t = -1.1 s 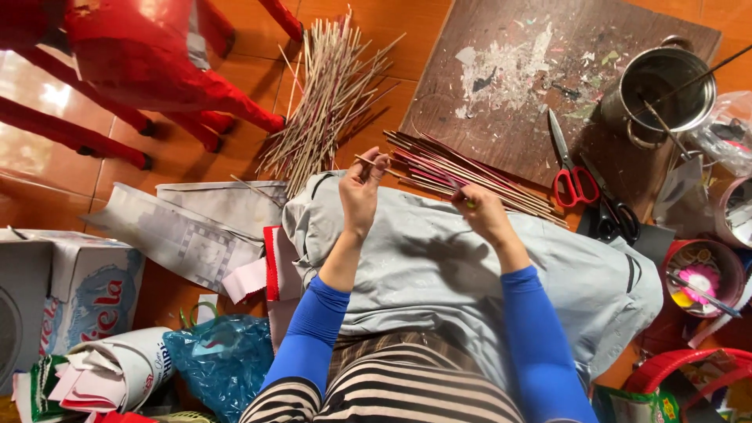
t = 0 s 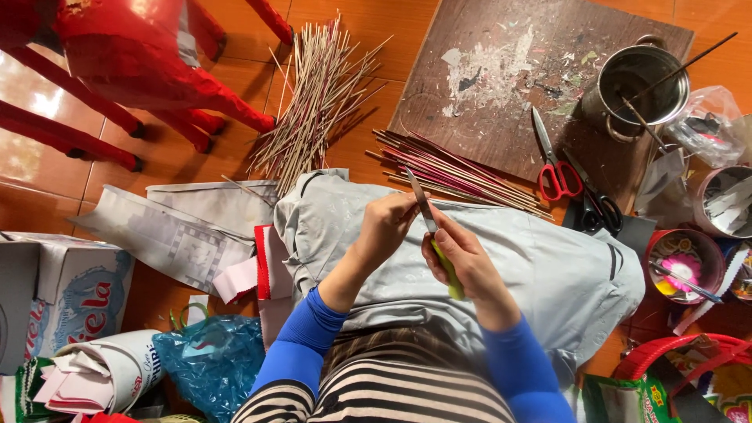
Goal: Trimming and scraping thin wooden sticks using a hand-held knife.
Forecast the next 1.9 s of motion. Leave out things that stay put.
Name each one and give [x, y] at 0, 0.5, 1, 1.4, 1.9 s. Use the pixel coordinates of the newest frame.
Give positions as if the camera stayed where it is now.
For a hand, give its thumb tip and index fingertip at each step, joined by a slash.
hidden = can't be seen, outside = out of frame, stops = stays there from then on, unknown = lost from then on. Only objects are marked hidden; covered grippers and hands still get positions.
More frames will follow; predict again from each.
knife with yellow-green handle: [432, 231] [435, 229] [439, 227] [441, 215] [439, 195]
thin wooden stick: [412, 210] [414, 211] [420, 212] [423, 204] [427, 185]
left hand: [422, 206]/[426, 193] [422, 207]/[425, 198] [426, 208]/[421, 210] [429, 205]/[428, 201] [430, 191]/[437, 194]
right hand: [440, 232]/[422, 203] [440, 232]/[427, 200] [446, 229]/[435, 214] [446, 217]/[439, 204] [438, 200]/[433, 171]

